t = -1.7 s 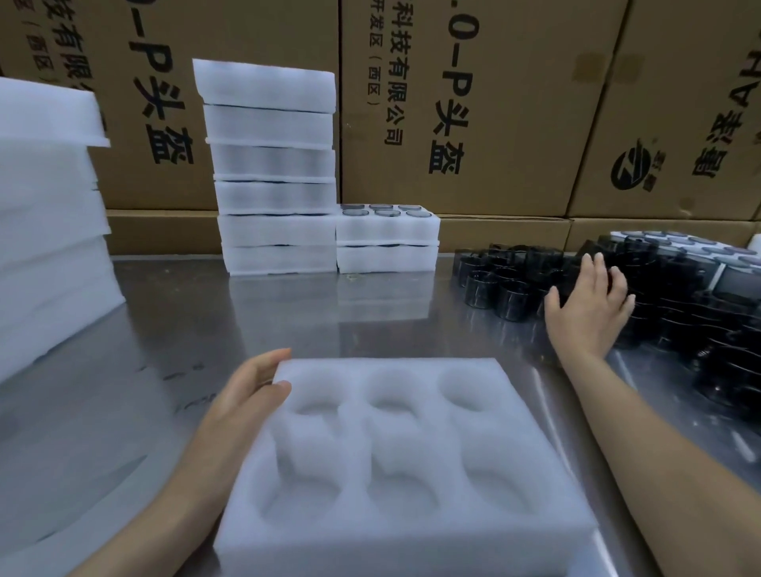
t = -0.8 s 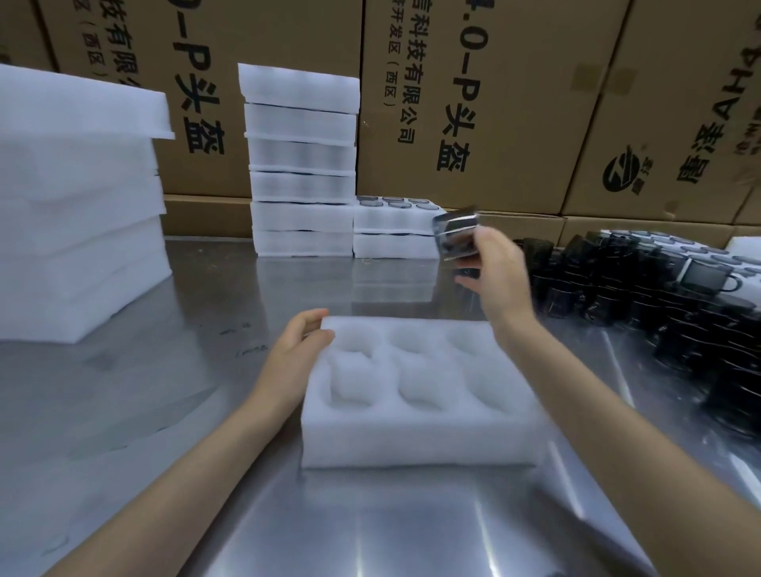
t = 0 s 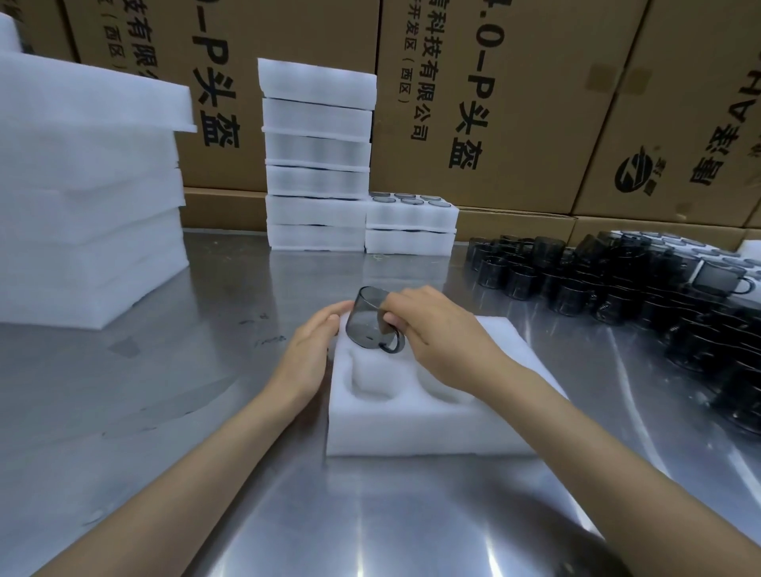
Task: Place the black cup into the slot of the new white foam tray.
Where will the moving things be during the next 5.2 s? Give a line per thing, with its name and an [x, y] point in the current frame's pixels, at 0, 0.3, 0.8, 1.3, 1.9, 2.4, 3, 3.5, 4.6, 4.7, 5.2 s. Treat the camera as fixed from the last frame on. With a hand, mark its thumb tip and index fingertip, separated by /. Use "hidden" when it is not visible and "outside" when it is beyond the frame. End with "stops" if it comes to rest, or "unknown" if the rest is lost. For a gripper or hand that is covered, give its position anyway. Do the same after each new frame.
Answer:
black translucent cup: [522, 282] [522, 282] [522, 282] [522, 282] [522, 282] [522, 282] [522, 282] [525, 285] [540, 330] [543, 332] [485, 288]
left hand: [335, 316]/[363, 303] [342, 304]/[373, 299] [339, 330]/[359, 299] [344, 315]/[356, 284] [356, 342]/[375, 292] [357, 343]/[385, 320] [370, 352]/[376, 296] [365, 349]/[381, 295] [352, 340]/[368, 306] [352, 339]/[367, 306] [355, 337]/[376, 311]
right hand: [390, 309]/[387, 325] [394, 310]/[390, 323] [394, 316]/[387, 324] [386, 317]/[374, 292] [385, 333]/[376, 288] [400, 305]/[385, 304] [523, 294]/[537, 270] [517, 292]/[524, 284] [517, 333]/[536, 314] [516, 331]/[540, 314] [449, 293]/[474, 257]

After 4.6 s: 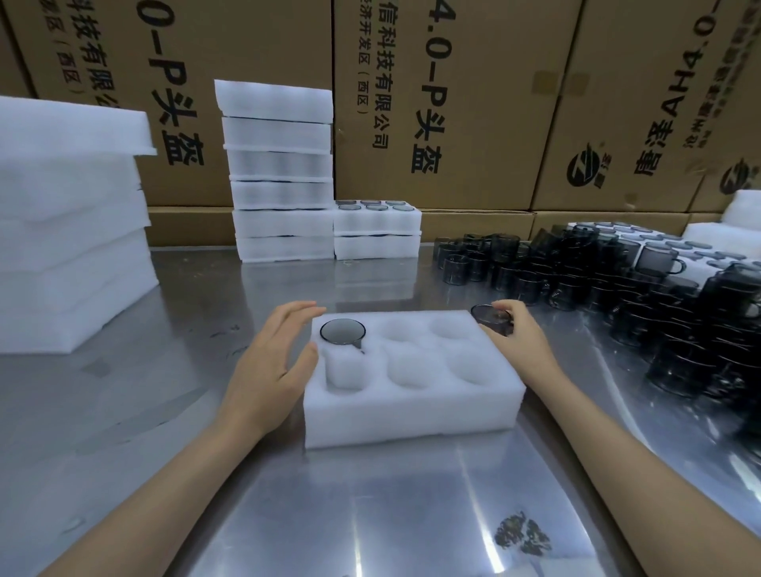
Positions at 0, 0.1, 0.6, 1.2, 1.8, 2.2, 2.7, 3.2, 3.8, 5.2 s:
black translucent cup: [492, 320] [496, 322] [430, 285] [401, 314] [401, 320] [399, 326] stops
black translucent cup: [529, 287] [529, 287] [529, 287] [529, 287] [529, 287] [529, 287] [529, 287] [529, 287] [510, 299] [478, 285]
left hand: [313, 341]/[328, 309] [312, 341]/[327, 309] [315, 338]/[335, 313] [333, 334]/[348, 302] [383, 353]/[401, 302] [387, 362]/[403, 320] [340, 345]/[355, 311] [327, 367]/[357, 316] [327, 365]/[363, 328] [292, 358]/[320, 351]
right hand: [473, 324]/[490, 306] [472, 323]/[494, 306] [398, 292]/[420, 258] [367, 329]/[384, 290] [412, 316]/[397, 290] [397, 336]/[393, 311] [483, 275]/[467, 273] [510, 303]/[528, 275] [505, 297]/[500, 287] [444, 281]/[480, 266]

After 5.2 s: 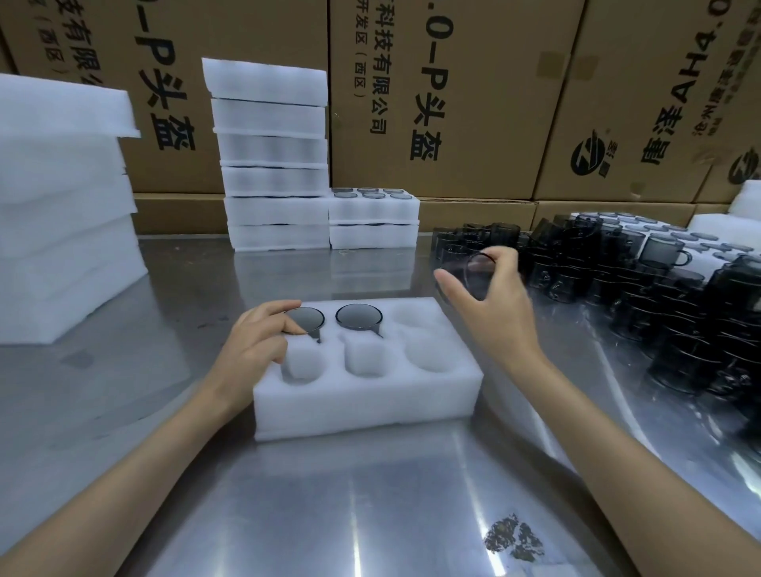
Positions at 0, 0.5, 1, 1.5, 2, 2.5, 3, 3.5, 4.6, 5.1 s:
black translucent cup: [474, 276] [413, 292] [420, 300] [421, 310] [417, 312] [414, 304] [416, 307] [413, 316] stops
left hand: [278, 351]/[308, 344] [279, 350]/[307, 346] [280, 351]/[308, 343] [396, 323]/[425, 273] [392, 334]/[415, 286] [400, 331]/[405, 274] [411, 335]/[415, 279] [410, 349]/[415, 304] [270, 337]/[280, 299] unknown
right hand: [438, 271]/[477, 256] [397, 316]/[403, 271] [396, 308]/[422, 297] [443, 294]/[416, 268] [436, 305]/[406, 272] [407, 316]/[410, 273] [416, 306]/[414, 262] [417, 321]/[405, 298] [480, 264]/[491, 246] [489, 245]/[507, 223]

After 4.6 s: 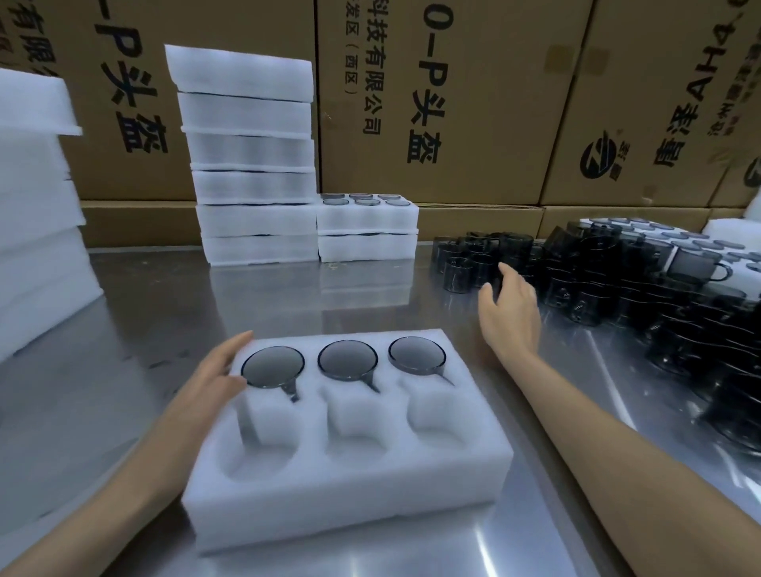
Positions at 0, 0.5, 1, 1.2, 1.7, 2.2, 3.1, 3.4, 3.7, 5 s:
black translucent cup: [515, 250] [515, 250] [525, 249] [505, 261] [360, 289] [247, 427] [251, 433] [259, 435] [260, 440] [289, 408]
right hand: [491, 282]/[504, 261] [499, 259]/[519, 233] [516, 262]/[517, 264] [512, 275]/[512, 273] [351, 298]/[379, 319] [249, 469]/[270, 445] [244, 456]/[263, 374] [247, 468]/[245, 379] [251, 469]/[249, 385] [453, 288]/[468, 261]

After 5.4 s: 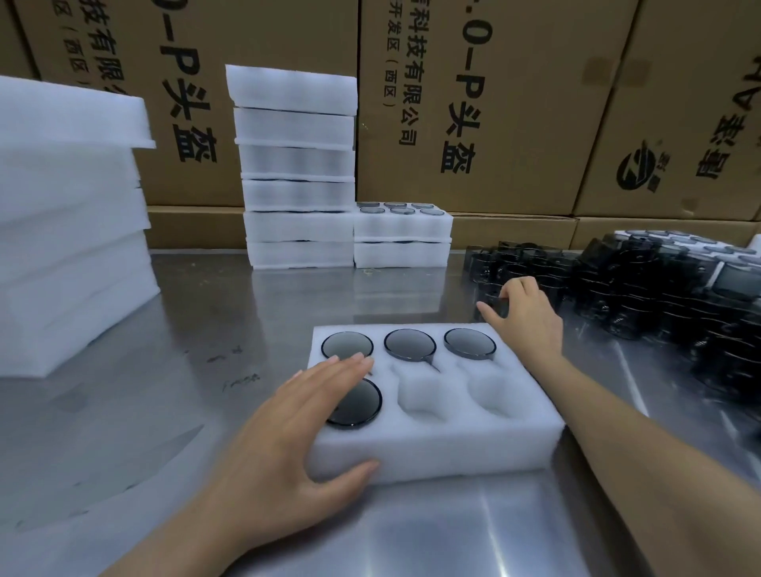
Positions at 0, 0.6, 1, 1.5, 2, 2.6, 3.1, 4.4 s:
black translucent cup: [495, 302] [557, 316] [436, 404] [440, 413] [443, 397] [436, 410] [430, 409] [429, 399]
left hand: [378, 467]/[376, 358] [367, 473]/[355, 361] [367, 470]/[354, 360] [369, 470]/[366, 363] [433, 509]/[449, 410] [420, 490]/[426, 393] [413, 489]/[421, 419] [379, 450]/[400, 406]
right hand: [482, 303]/[504, 303] [526, 320]/[566, 275] [429, 403]/[422, 323] [431, 409]/[422, 329] [445, 406]/[420, 342] [443, 418]/[415, 344] [417, 435]/[407, 360] [531, 305]/[549, 300]

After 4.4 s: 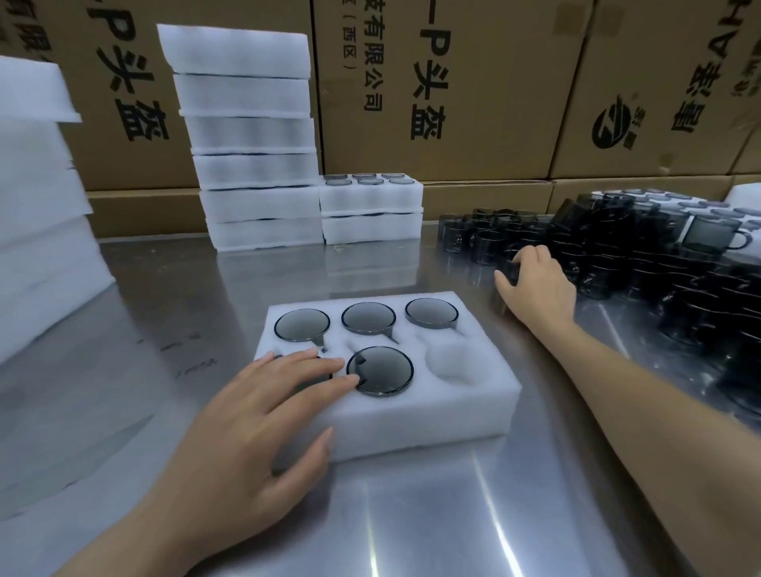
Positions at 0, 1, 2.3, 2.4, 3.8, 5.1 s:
white six-slot foam tray: [384, 374] [384, 374] [384, 374] [384, 374] [403, 252] [372, 161]
black translucent cup: [302, 325] [302, 325] [302, 325] [302, 325] [342, 219] [332, 145]
black translucent cup: [369, 318] [369, 318] [369, 318] [369, 318] [389, 218] [363, 143]
black translucent cup: [432, 313] [432, 313] [432, 313] [432, 313] [433, 219] [392, 142]
black translucent cup: [303, 376] [303, 376] [303, 376] [303, 376] [356, 250] [336, 148]
black translucent cup: [380, 371] [380, 371] [380, 371] [380, 371] [411, 247] [369, 146]
black translucent cup: [515, 274] [457, 350] [456, 365] [456, 367] [458, 246] [400, 145]
left hand: [327, 427]/[352, 381] [330, 438]/[351, 384] [446, 451]/[438, 389] [452, 459]/[440, 388] [316, 273]/[331, 268] [358, 324]/[336, 328]
right hand: [500, 270]/[519, 264] [459, 353]/[469, 360] [480, 368]/[438, 333] [476, 375]/[438, 335] [422, 247]/[416, 260] [378, 146]/[380, 178]

